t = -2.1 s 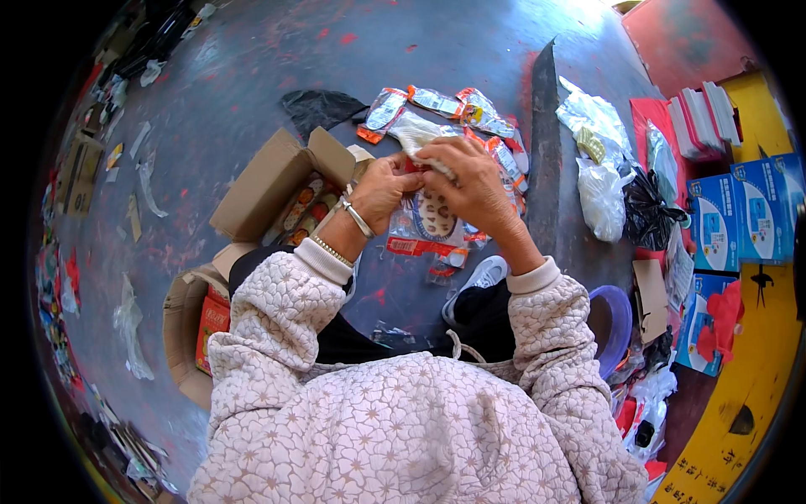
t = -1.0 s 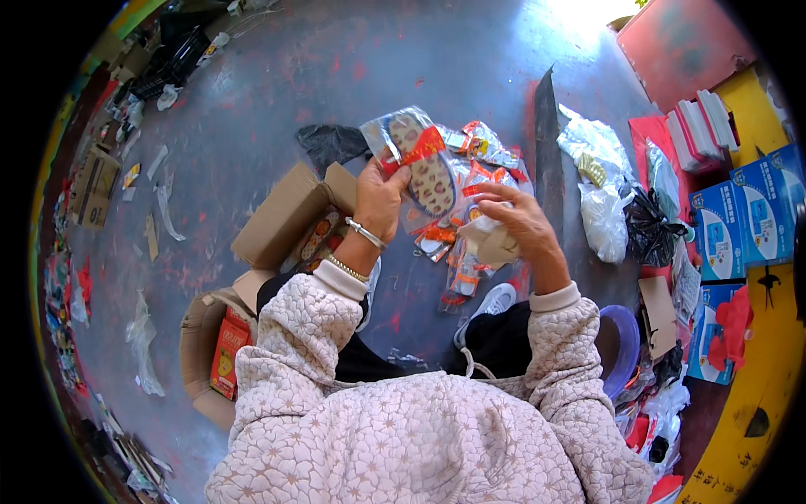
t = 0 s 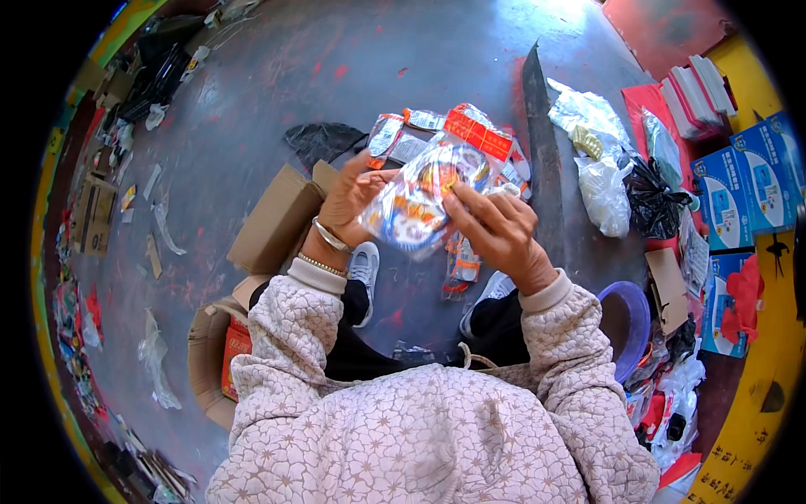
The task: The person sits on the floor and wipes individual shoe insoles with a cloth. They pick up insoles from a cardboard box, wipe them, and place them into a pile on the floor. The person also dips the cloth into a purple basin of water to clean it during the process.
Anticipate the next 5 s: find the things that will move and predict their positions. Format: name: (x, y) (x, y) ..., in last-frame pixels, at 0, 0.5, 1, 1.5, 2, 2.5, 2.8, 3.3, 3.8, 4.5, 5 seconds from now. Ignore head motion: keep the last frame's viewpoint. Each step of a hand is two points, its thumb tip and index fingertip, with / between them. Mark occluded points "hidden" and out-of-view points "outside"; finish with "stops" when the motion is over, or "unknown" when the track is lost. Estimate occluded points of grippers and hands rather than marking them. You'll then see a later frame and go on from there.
cream wiping cloth: (504, 194) (469, 203) (494, 198) (472, 223) (453, 228) (446, 226) (450, 223) (443, 225) (493, 191) (548, 159) (470, 165)
packaged leopard-print insoles: (435, 189) (428, 221) (298, 160) (292, 243) (318, 238) (333, 242) (336, 242) (340, 246) (336, 246) hidden hidden
left hand: (372, 156)/(415, 166) (431, 213)/(439, 190) (293, 169)/(293, 123) (291, 242)/(289, 222) (342, 237)/(337, 226) (340, 251)/(329, 227) (328, 253)/(321, 229) (332, 256)/(335, 254) (325, 256)/(328, 241) (453, 187)/(438, 152) (479, 170)/(470, 154)
right hand: (458, 218)/(452, 201) (475, 191)/(473, 185) (508, 160)/(510, 157) (472, 195)/(475, 192) (453, 204)/(454, 200) (448, 206)/(449, 203) (453, 203)/(453, 200) (447, 205)/(447, 202) (501, 153)/(505, 155) (563, 133)/(556, 135) (505, 164)/(493, 148)

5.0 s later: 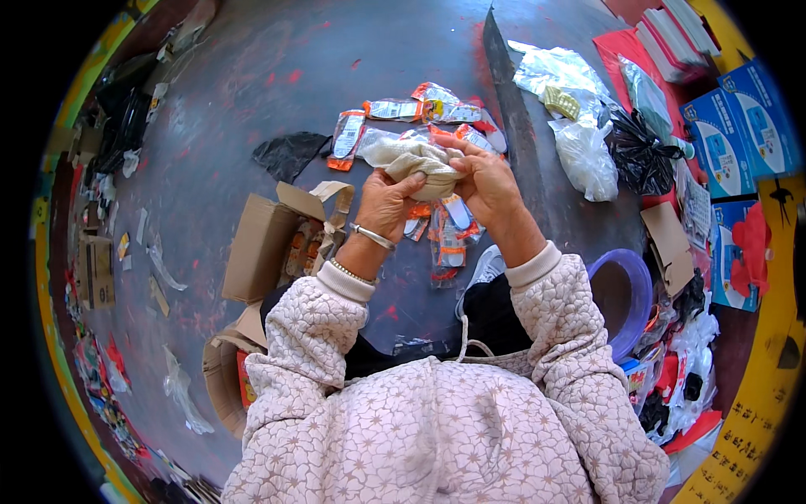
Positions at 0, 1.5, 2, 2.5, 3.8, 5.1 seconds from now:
cream wiping cloth: (416, 164) (395, 169) (524, 120) (489, 213) (463, 183) (466, 184)
packaged blue-edged white insoles: (457, 212) (457, 212) (457, 212) (453, 199) (416, 166) (405, 204)
left hand: (423, 169)/(415, 150) (401, 191)/(397, 151) (348, 153)/(352, 139) (354, 173)/(362, 163) (370, 174)/(382, 168) (389, 190)/(415, 181)
right hand: (452, 155)/(438, 138) (403, 173)/(407, 161) (537, 97)/(531, 99) (461, 194)/(477, 191) (429, 162)/(420, 165) (434, 144)/(431, 142)

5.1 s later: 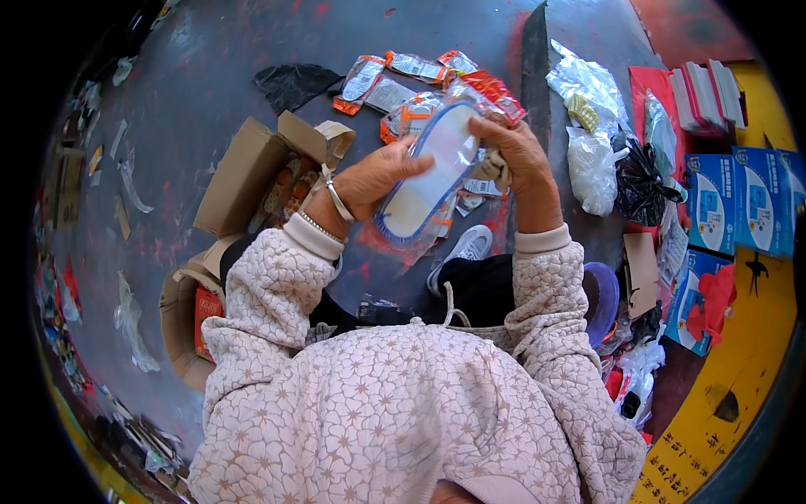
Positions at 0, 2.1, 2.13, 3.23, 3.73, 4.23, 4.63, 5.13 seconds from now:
cream wiping cloth: (495, 168) (517, 165) (511, 167) (544, 101) (539, 106) (438, 195) (433, 203) hidden
packaged blue-edged white insoles: (431, 170) (483, 127) (473, 131) (438, 141) (421, 133) (365, 92) (397, 95) (377, 94)
left hand: (430, 154)/(448, 151) (404, 116)/(432, 127) (402, 108)/(440, 125) (428, 162)/(434, 120) (413, 143)/(418, 107) (362, 94)/(379, 82) (386, 107)/(393, 83) (377, 93)/(398, 85)
right hand: (477, 120)/(471, 117) (513, 113)/(500, 110) (502, 115)/(488, 113) (548, 99)/(552, 88) (545, 104)/(549, 91) (430, 174)/(422, 170) (414, 164)/(408, 162) (423, 161)/(427, 154)

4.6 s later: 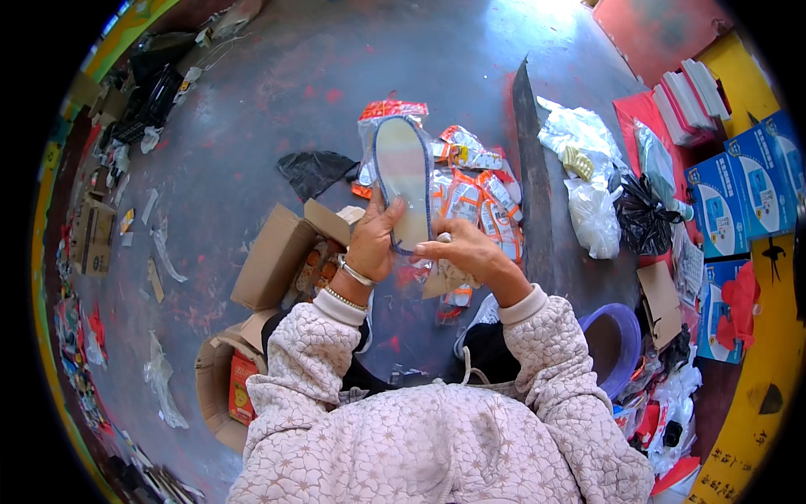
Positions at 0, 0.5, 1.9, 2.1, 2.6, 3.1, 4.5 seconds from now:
cream wiping cloth: (445, 275) hidden (536, 182) (527, 175) (452, 247) (404, 295) (504, 218)
packaged blue-edged white insoles: (404, 184) (388, 184) (439, 252) (438, 250) (410, 225) (358, 189) (349, 167)
left hand: (396, 196)/(401, 173) (388, 184)/(406, 173) (429, 271)/(458, 231) (436, 259)/(459, 225) (396, 194)/(430, 198) (339, 175)/(371, 163) (378, 194)/(388, 174)
right hand: (425, 243)/(421, 241) (433, 239)/(436, 232) (540, 172)/(543, 168) (536, 166)/(539, 162) (460, 239)/(450, 225) (420, 279)/(410, 273) (497, 196)/(504, 196)

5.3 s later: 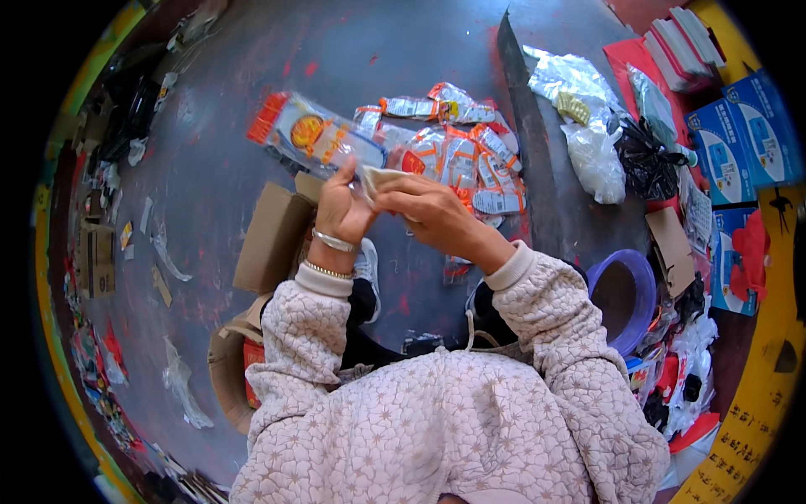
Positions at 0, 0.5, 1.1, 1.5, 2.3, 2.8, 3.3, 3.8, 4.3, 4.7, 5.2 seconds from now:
cream wiping cloth: (382, 183) (425, 192) (472, 203) (492, 185) (480, 161) (474, 189) (468, 213) (497, 168) (495, 178) (521, 152) (552, 120)
packaged blue-edged white insoles: (327, 142) (319, 141) (427, 160) (472, 140) (501, 115) (426, 231) (437, 161) (424, 182) (449, 223) (436, 215) (435, 198)
left hand: (352, 155)/(381, 143) (334, 151)/(359, 132) (424, 199)/(426, 172) (423, 209)/(424, 186) (380, 155)/(431, 171) (371, 171)/(378, 133) (411, 206)/(432, 192) (418, 222)/(424, 200) (423, 255)/(434, 240) (430, 240)/(439, 203) (421, 237)/(430, 194)
right hand: (401, 200)/(390, 194) (442, 166)/(439, 157) (446, 165)/(447, 170) (479, 143)/(478, 136) (482, 138)/(487, 128) (431, 217)/(421, 201) (447, 169)/(446, 174) (493, 133)/(491, 132) (485, 139)/(488, 141) (459, 165)/(460, 160) (571, 106)/(564, 109)

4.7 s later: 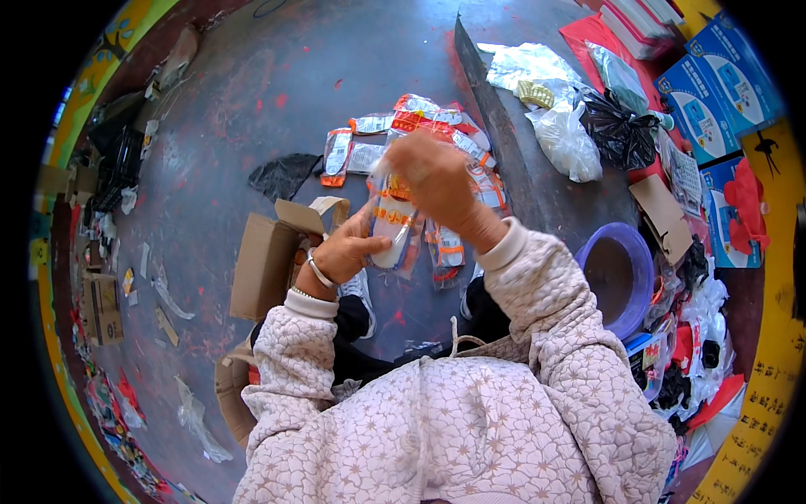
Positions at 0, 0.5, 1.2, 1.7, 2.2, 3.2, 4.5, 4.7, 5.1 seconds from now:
cream wiping cloth: (469, 141) (492, 103) (423, 232) (408, 234) (444, 205) (443, 182) (399, 238) (368, 213) (438, 125)
packaged blue-edged white insoles: (397, 217) (392, 201) (349, 169) (345, 168) (357, 194) (353, 183) (351, 171) (382, 166) (408, 213)
left hand: (392, 241)/(400, 206) (381, 239)/(389, 199) (366, 206)/(362, 171) (339, 188)/(354, 167) (370, 211)/(375, 190) (362, 196)/(364, 176) (365, 196)/(367, 179) (388, 223)/(390, 194) (407, 251)/(402, 199)
right hand: (403, 164)/(403, 159) (507, 84)/(502, 89) (392, 179)/(395, 194) (385, 207)/(381, 209) (424, 168)/(423, 170) (430, 143)/(427, 156) (386, 223)/(381, 200) (372, 210)/(372, 202) (435, 115)/(435, 108)

